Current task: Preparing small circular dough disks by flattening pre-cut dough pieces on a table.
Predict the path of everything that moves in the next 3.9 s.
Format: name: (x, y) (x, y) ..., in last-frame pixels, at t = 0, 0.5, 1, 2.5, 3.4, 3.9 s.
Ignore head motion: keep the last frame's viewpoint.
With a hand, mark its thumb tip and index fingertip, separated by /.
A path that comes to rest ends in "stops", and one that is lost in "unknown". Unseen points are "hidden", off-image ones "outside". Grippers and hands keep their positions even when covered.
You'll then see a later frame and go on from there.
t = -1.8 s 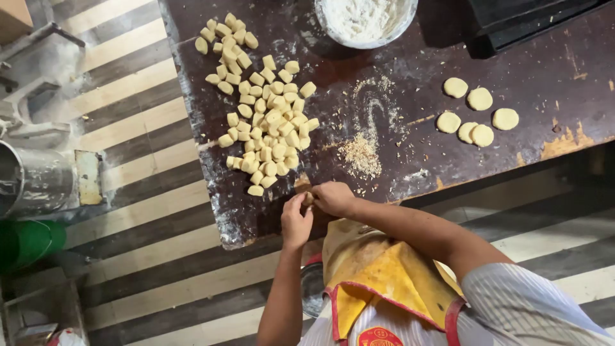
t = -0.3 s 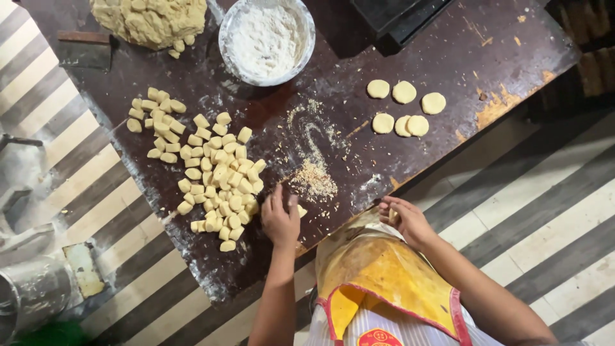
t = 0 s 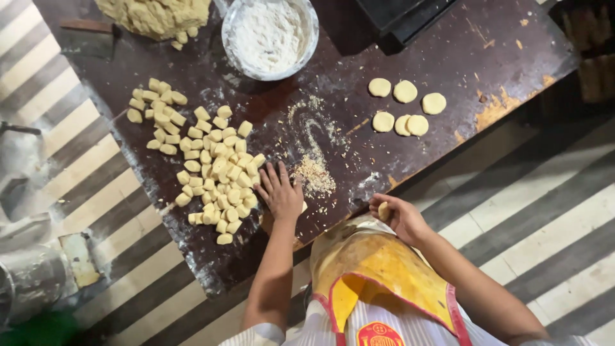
pale dough piece: (304, 207) (292, 203) (356, 177) (357, 98) stops
pale dough piece: (384, 210) (381, 209) (380, 211) hidden (292, 212) (366, 184)
left hand: (298, 180)/(278, 163) (285, 201)/(274, 193) (357, 187)/(357, 177) (292, 185)/(274, 170) (295, 209)/(280, 200) (351, 196)/(344, 187)
right hand: (388, 203)/(374, 197) (385, 203)/(376, 201) (383, 206)/(377, 200) (367, 209)/(366, 183) (375, 206)/(371, 186) (370, 176)/(362, 181)

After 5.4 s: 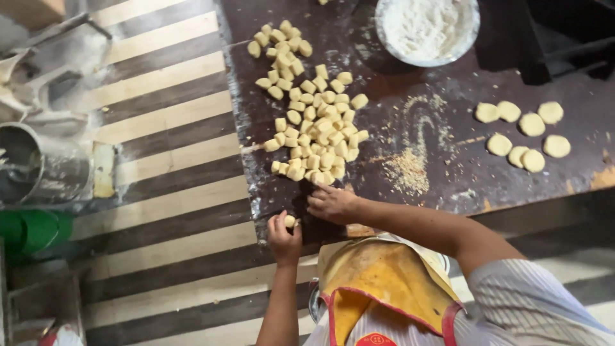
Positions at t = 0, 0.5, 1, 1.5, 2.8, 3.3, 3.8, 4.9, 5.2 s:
pale dough piece: (289, 221) (325, 207) (399, 174) hidden (475, 183) (553, 140) stops
pale dough piece: hidden hidden (449, 221) (455, 223) (457, 236) (438, 220) (411, 163) (386, 190) (383, 193)
left hand: (298, 221)/(285, 211) (325, 210)/(318, 195) (400, 179)/(399, 164) (403, 158)/(393, 130) (473, 179)/(476, 171) (436, 230)/(452, 217) (412, 169)/(413, 154) (395, 165)/(384, 146) (383, 194)/(375, 185)
right hand: (324, 215)/(309, 208) (350, 223)/(339, 206) (461, 224)/(448, 212) (461, 227)/(446, 221) (461, 234)/(449, 226) (436, 220)/(435, 210) (436, 229)/(430, 221) (447, 236)/(438, 232) (449, 237)/(439, 229)

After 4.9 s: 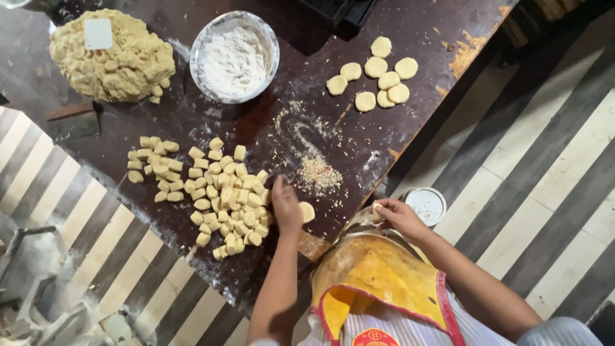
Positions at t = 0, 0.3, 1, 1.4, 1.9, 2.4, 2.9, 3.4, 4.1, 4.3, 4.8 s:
pale dough piece: (305, 211) (306, 215) (352, 98) stops
pale dough piece: (378, 209) (380, 211) (366, 207) (324, 182) (302, 214) (304, 216) (307, 210) (356, 190) (361, 84) hidden hidden
left hand: (295, 188)/(279, 178) (308, 213)/(298, 211) (366, 220)/(364, 192) (328, 186)/(321, 172) (308, 205)/(288, 195) (295, 182)/(278, 169) (311, 210)/(299, 205) (315, 207)/(310, 200) (240, 273)/(223, 255) (242, 279)/(228, 274) (249, 285)/(239, 280)
right hand: (378, 207)/(372, 208) (380, 207)/(372, 204) (368, 204)/(360, 195) (357, 208)/(356, 184) (361, 214)/(357, 193) (361, 214)/(358, 192) (362, 203)/(359, 192) (358, 176)/(352, 180) (253, 270)/(230, 257) (253, 272)/(224, 264) (259, 277)/(244, 279)

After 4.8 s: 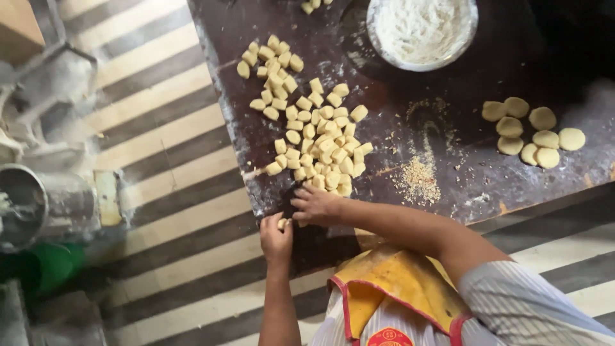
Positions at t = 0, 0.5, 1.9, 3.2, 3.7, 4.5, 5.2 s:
pale dough piece: (283, 224) (289, 219) (425, 193) (397, 193) (522, 180) outside hidden
pale dough piece: hidden (331, 184) (499, 226) (496, 236) (503, 246) (464, 191) (421, 213)
pale dough piece: hidden (327, 200) (466, 250) (461, 254) (463, 261) (443, 242) (488, 255)
pale dough piece: hidden hidden (460, 239) (456, 244) hidden hidden (499, 255)
left hand: (289, 220)/(281, 210) (293, 220)/(279, 205) (407, 197)/(407, 182) (379, 192)/(370, 184) (491, 190)/(495, 179) (431, 192)/(435, 173) (384, 181)/(370, 163)
right hand: (307, 220)/(293, 213) (322, 193)/(316, 180) (480, 228)/(466, 212) (473, 230)/(462, 223) (477, 239)/(464, 230) (449, 225)/(437, 220) (499, 261)/(486, 239)

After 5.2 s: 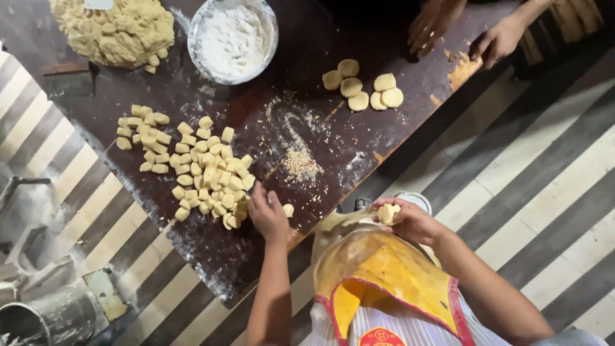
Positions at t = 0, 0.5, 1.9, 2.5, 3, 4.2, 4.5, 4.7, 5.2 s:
pale dough piece: (287, 210) (298, 210) (408, 92) stops
pale dough piece: (386, 214) (423, 206) (391, 206) (328, 190) (309, 210) (386, 100) (389, 46) (389, 46) hidden
pale dough piece: (395, 210) (421, 217) hidden (394, 212) (407, 200) (403, 197) (392, 199) (335, 173) (288, 207)
pale dough piece: hidden hidden hidden hidden (401, 208) hidden hidden hidden (388, 213)
left hand: (273, 192)/(258, 182) (289, 179)/(269, 168) (392, 218)/(394, 197) (332, 190)/(320, 180) (298, 187)/(276, 179) (379, 147)/(374, 131) (396, 213)/(401, 194) (342, 175)/(335, 165) (295, 204)/(281, 196)
right hand: (395, 215)/(380, 201) (425, 198)/(406, 198) (388, 208)/(383, 201) (385, 202)/(379, 198) (411, 203)/(400, 189) (401, 201)/(391, 201) (388, 202)/(386, 209) (382, 188)/(375, 192) (388, 204)/(380, 205)

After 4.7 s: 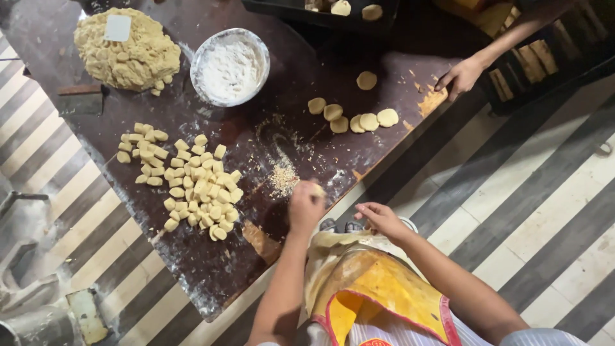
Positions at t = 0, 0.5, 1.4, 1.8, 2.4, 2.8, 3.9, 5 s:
pale dough piece: (317, 192) (272, 224) (269, 228) (283, 215) (350, 94) (350, 94) hidden hidden
pale dough piece: hidden (368, 233) (341, 229) (348, 223) (317, 204) (297, 191) (278, 220) (353, 102)
left hand: (324, 194)/(317, 184) (279, 220)/(266, 213) (254, 202)/(251, 196) (288, 217)/(282, 211) (341, 234)/(349, 213) (300, 197)/(295, 184) (269, 192)/(260, 184) (235, 233)/(220, 226)
right hand: (361, 208)/(355, 212) (368, 224)/(361, 225) (341, 222)/(333, 219) (350, 217)/(342, 214) (345, 217)/(343, 212) (340, 213)/(339, 205) (344, 221)/(343, 217) (327, 154)/(328, 146)

